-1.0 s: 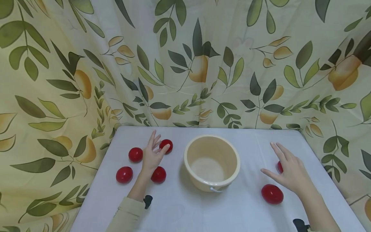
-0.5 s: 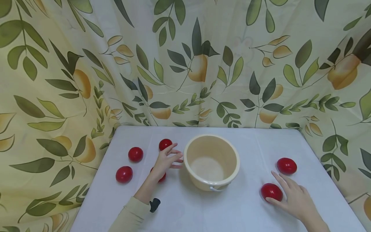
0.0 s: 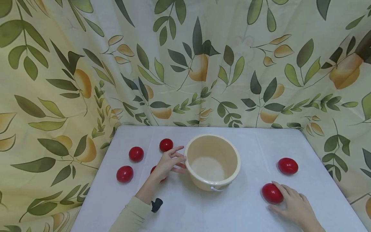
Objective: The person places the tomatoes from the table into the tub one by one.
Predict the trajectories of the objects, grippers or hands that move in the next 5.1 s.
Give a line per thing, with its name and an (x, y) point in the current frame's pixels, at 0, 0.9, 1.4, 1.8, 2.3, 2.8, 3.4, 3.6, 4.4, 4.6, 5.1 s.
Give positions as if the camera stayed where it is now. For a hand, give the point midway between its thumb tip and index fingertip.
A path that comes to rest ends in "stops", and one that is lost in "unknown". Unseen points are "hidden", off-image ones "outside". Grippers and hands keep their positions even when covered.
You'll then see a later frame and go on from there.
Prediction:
red tomato: (272, 193) (270, 180) (250, 145) (217, 144) (199, 155) (198, 158) stops
right hand: (277, 195) (275, 181) (257, 149) (223, 147) (204, 157) (204, 159) (208, 154) (210, 145) (287, 152) (291, 161) (292, 168)

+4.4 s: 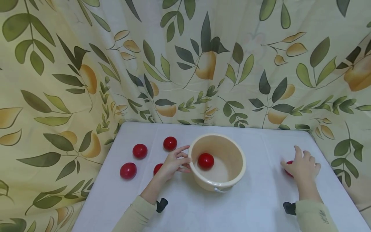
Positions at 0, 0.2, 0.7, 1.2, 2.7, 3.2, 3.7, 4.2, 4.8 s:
red tomato: (292, 168) (292, 168) (293, 169) (287, 157) (201, 165) (202, 171) (202, 172) (206, 174) (206, 174)
right hand: (294, 155) (299, 165) (299, 171) (293, 158) (205, 166) (208, 172) (208, 169) (234, 133) (252, 155)

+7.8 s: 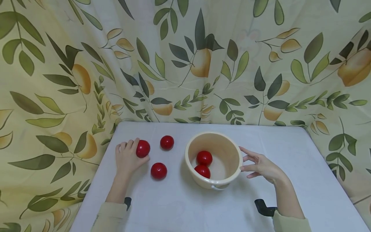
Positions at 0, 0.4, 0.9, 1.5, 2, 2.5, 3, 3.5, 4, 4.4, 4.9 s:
red tomato: (142, 149) (173, 137) (210, 147) (222, 162) (222, 166) (220, 168) stops
left hand: (150, 147) (181, 136) (218, 147) (231, 162) (230, 166) (227, 168) (230, 167) (230, 155) (195, 145) (174, 158) (166, 170)

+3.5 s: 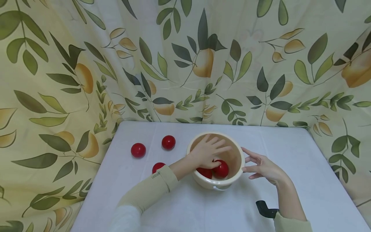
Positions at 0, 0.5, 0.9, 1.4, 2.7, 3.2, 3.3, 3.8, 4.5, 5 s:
red tomato: (159, 169) (159, 169) (159, 169) (161, 171) (180, 141) (208, 142) (213, 146) (220, 154) (218, 154) (215, 153)
left hand: (232, 156) (197, 145) (175, 158) (168, 170) (187, 141) (215, 143) (220, 146) (227, 155) (227, 156) (227, 152)

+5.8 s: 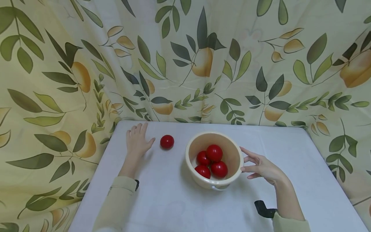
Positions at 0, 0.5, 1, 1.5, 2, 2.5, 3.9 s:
red tomato: (137, 150) (137, 150) (137, 150) (140, 146) (162, 128) (196, 134) (216, 173)
left hand: (158, 130) (146, 148) (144, 150) (148, 146) (169, 128) (203, 135) (221, 175)

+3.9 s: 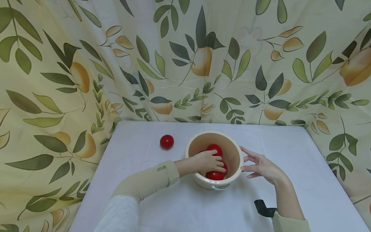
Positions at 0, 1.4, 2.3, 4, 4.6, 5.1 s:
red tomato: (167, 142) (167, 142) (168, 141) (205, 148) (207, 158) (205, 162)
left hand: (221, 175) (182, 127) (174, 141) (213, 148) (213, 159) (212, 162)

